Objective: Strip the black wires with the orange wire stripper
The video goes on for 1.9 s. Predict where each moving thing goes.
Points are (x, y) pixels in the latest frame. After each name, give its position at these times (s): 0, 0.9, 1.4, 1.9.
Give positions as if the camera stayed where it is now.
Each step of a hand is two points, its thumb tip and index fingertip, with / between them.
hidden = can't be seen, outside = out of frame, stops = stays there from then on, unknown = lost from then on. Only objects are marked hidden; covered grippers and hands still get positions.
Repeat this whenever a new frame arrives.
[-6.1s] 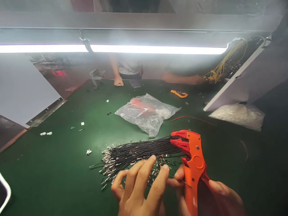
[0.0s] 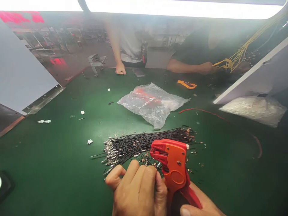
orange wire stripper: (176, 169) (173, 169) (176, 170) (188, 161)
left hand: (150, 170)/(156, 185) (154, 174)/(161, 189) (156, 178)/(162, 192) (152, 170)/(160, 176)
right hand: (185, 215)/(161, 203) (175, 201)/(172, 209) (178, 195)/outside (188, 183)/(176, 194)

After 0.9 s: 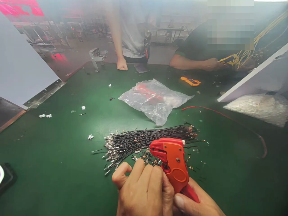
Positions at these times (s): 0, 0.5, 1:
orange wire stripper: (176, 166) (178, 167) (190, 158)
left hand: (156, 171)/(162, 186) (158, 175)/(164, 189) (153, 166)/(162, 173)
right hand: (178, 198)/(173, 205) (180, 192)/(177, 213) (191, 181)/(178, 191)

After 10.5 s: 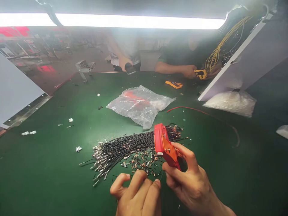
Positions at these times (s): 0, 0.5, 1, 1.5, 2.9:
orange wire stripper: (167, 149) (163, 146) (174, 139) (175, 151) (157, 173)
left hand: (149, 178)/(157, 188) (150, 178)/(158, 184) (146, 176)/(153, 177) (140, 168)/(149, 177) (136, 187)/(142, 206)
right hand: (172, 170)/(162, 167) (167, 164)/(159, 162) (174, 158)/(163, 154) (176, 181)/(165, 181) outside/(139, 210)

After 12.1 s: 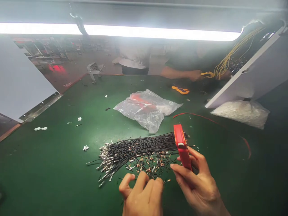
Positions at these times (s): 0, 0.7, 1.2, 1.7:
orange wire stripper: (183, 149) (179, 154) (175, 162) (170, 173)
black wire with metal terminal: hidden (166, 183) (145, 177) hidden
right hand: (179, 171)/(169, 168) (175, 181)/(167, 183) (189, 204)/(164, 167) outside/(155, 195)

